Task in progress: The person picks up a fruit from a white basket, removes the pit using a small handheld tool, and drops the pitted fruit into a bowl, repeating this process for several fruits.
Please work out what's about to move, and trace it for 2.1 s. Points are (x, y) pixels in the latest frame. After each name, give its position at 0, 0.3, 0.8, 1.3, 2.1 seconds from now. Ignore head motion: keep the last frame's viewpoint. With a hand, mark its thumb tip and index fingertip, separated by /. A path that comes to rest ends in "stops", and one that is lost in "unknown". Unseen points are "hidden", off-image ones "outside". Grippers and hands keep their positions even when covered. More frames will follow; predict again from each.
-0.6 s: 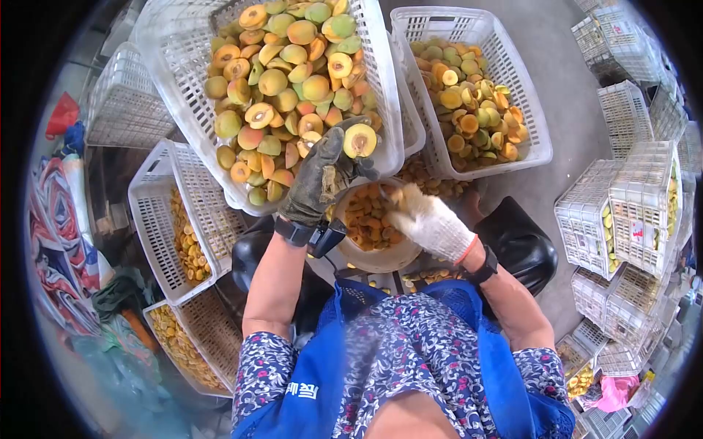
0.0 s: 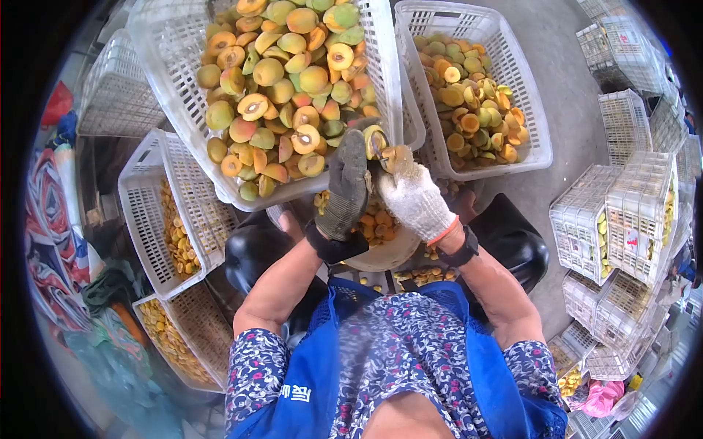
yellow peach half: (375, 140) (376, 149) (368, 153) (348, 166) hidden
small handheld pitting tool: (387, 157) (387, 165) (379, 170) (362, 189) (391, 205)
left hand: (363, 144)/(368, 129) (363, 145)/(377, 135) (342, 125)/(372, 135) (312, 118)/(336, 147) (367, 125)/(367, 109)
right hand: (393, 186)/(389, 179) (392, 192)/(392, 185) (380, 191)/(378, 180) (372, 219)/(370, 226) (401, 219)/(400, 215)

